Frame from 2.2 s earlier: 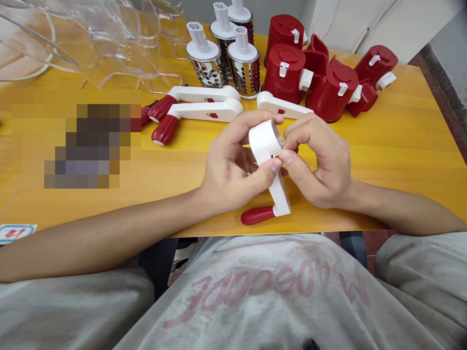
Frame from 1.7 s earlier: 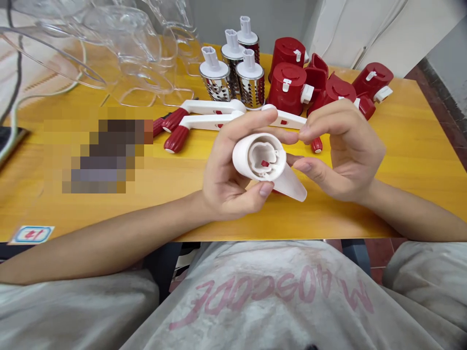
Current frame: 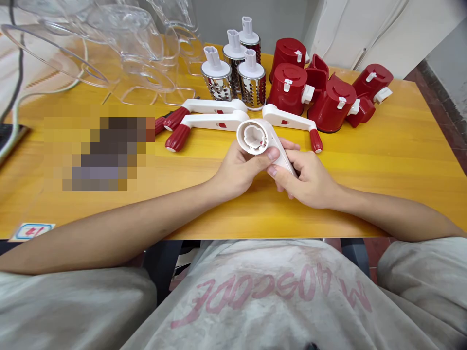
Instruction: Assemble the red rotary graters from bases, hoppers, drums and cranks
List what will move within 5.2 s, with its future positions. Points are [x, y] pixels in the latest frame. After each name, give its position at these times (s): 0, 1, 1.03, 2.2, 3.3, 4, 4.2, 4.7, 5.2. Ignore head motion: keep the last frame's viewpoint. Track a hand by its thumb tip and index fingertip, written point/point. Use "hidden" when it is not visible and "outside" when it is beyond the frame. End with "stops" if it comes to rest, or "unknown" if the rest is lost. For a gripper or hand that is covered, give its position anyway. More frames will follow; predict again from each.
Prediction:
white crank with red grip: [270, 152] [270, 152] [270, 152] [264, 140] [266, 144] [263, 137] [268, 131] [267, 134] [261, 136]
left hand: [285, 154]/[290, 154] [293, 173]/[293, 160] [293, 171]/[294, 160] [275, 131]/[281, 131] [285, 160]/[283, 137] [293, 155]/[292, 138] [295, 153]/[300, 129] [300, 153]/[286, 153] [294, 150]/[290, 154]
right hand: [257, 174]/[280, 182] [259, 181]/[272, 178] [259, 180]/[273, 179] [264, 169]/[263, 175] [280, 142]/[282, 180] [274, 147]/[276, 168] [278, 141]/[271, 170] [278, 150]/[269, 182] [264, 158]/[269, 182]

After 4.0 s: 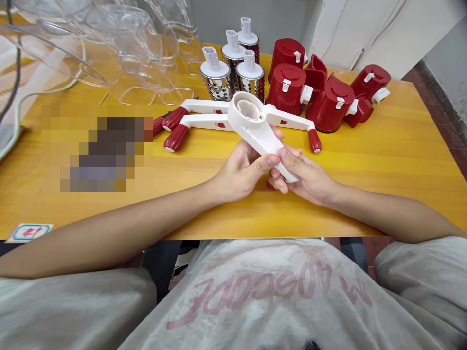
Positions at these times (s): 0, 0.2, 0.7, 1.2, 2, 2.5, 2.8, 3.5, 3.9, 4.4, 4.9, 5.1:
white crank with red grip: [262, 137] [266, 131] [266, 134] [259, 136] [258, 137] [254, 137] [255, 138] [263, 146] [267, 144] [261, 142] [295, 164] [358, 166]
white crank with red grip: [204, 122] [204, 122] [204, 122] [204, 122] [204, 122] [204, 122] [204, 122] [204, 122] [204, 122] [204, 122] [252, 156] [301, 163]
white crank with red grip: [204, 106] [204, 106] [204, 106] [204, 106] [204, 106] [204, 106] [204, 106] [204, 106] [204, 106] [204, 106] [237, 149] [291, 155]
white crank with red grip: [291, 122] [291, 122] [291, 122] [291, 122] [291, 122] [291, 122] [291, 122] [291, 122] [291, 122] [291, 122] [309, 152] [374, 159]
left hand: [291, 155]/[290, 138] [293, 152]/[299, 129] [298, 152]/[285, 152] [292, 150]/[289, 154] [283, 141]/[290, 154] [283, 148]/[299, 147] [266, 136]/[263, 98] [258, 148]/[256, 142] [264, 146]/[265, 114] [240, 152]/[222, 96] [254, 167]/[239, 149] [300, 176]/[288, 158]
right hand: [273, 146]/[274, 167] [277, 140]/[270, 170] [276, 150]/[268, 181] [263, 157]/[267, 182] [264, 163]/[269, 182] [262, 159]/[276, 180] [257, 174]/[278, 168] [289, 138]/[285, 107] [355, 66]/[367, 38] [276, 167]/[272, 110] [310, 177]/[297, 144] [365, 177]/[360, 150]

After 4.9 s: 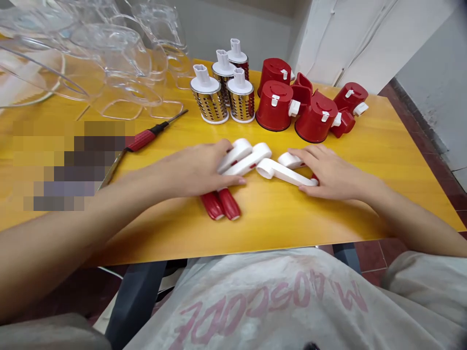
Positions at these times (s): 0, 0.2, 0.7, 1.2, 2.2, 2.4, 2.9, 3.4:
white crank with red grip: [286, 174] [346, 174] [380, 147] [379, 146] hidden hidden hidden hidden
white crank with red grip: [243, 168] [293, 173] [365, 152] [366, 148] hidden hidden hidden hidden
white crank with red grip: [228, 161] [282, 166] [355, 145] [355, 151] hidden hidden hidden hidden
white crank with red grip: [299, 162] [360, 166] [393, 164] [388, 165] hidden hidden hidden hidden
red grater base: [317, 118] [317, 118] [317, 118] [317, 118] [317, 118] [316, 117] [298, 136] [264, 157]
left hand: [246, 178]/[229, 161] [291, 185]/[280, 168] [365, 161]/[356, 149] [305, 211]/[321, 183] [251, 155]/[251, 147] [260, 150]/[259, 144] [266, 156]/[259, 115] [269, 177]/[262, 121]
right hand: [302, 185]/[287, 154] [353, 183]/[346, 158] [373, 147]/[386, 137] [372, 138]/[387, 120] [323, 118]/[316, 81] [319, 129]/[310, 108] [299, 146]/[295, 120] [263, 173]/[248, 132]

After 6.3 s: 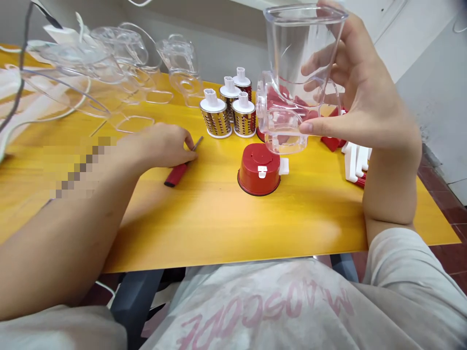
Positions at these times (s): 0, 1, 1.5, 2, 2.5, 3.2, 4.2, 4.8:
clear plastic hopper: [297, 80] [272, 114] [271, 113] [274, 118] [275, 117] [269, 119] stops
red-handled screwdriver: [183, 164] [181, 136] stops
right hand: [304, 136]/[297, 5] [291, 160]/[270, 72] [295, 152]/[266, 61] [268, 120]/[261, 50] [279, 136]/[263, 45] [268, 142]/[245, 51] [267, 150]/[251, 65] [278, 158]/[249, 64]

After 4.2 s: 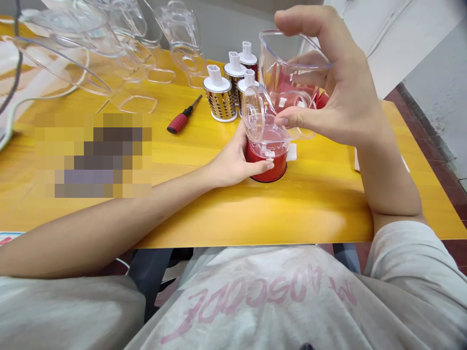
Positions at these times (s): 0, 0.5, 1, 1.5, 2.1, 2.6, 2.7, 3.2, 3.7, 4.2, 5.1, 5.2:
clear plastic hopper: [284, 92] [280, 93] [282, 95] [283, 93] [282, 94] [282, 91] [283, 91] [281, 86] [267, 95] [267, 95] [273, 90] [272, 90]
right hand: [276, 130]/[261, 27] [288, 141]/[259, 28] [277, 135]/[252, 37] [276, 136]/[254, 40] [305, 139]/[260, 44] [227, 106]/[229, 20] [244, 118]/[246, 26] [293, 87]/outside [300, 90]/[221, 26] [242, 122]/[201, 48] [274, 109]/[255, 32] [273, 109]/[256, 31]

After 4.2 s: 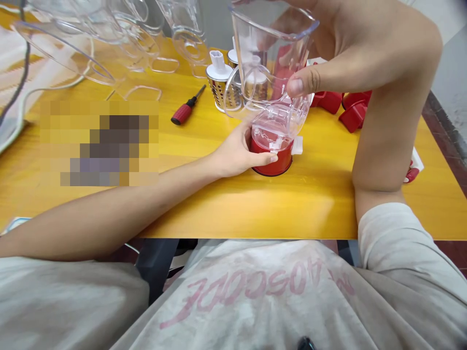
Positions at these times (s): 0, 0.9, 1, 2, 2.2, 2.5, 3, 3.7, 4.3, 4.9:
clear plastic hopper: [272, 78] [279, 76] stops
left hand: [282, 164]/[280, 118] [282, 161]/[278, 119] [282, 162]/[278, 119] [283, 160]/[278, 108] [283, 161]/[277, 108] [282, 166]/[277, 109] [284, 163]/[278, 112] [280, 166]/[277, 118] [279, 164]/[276, 116] [282, 163]/[279, 112]
right hand: [245, 107]/[201, 23] [279, 97]/[260, 9] [279, 97]/[262, 8] [271, 89]/[281, 12] [263, 91]/[275, 16] [258, 94]/[276, 22] [263, 76]/[284, 26] [271, 82]/[273, 16] [272, 83]/[271, 11] [275, 78]/[274, 15]

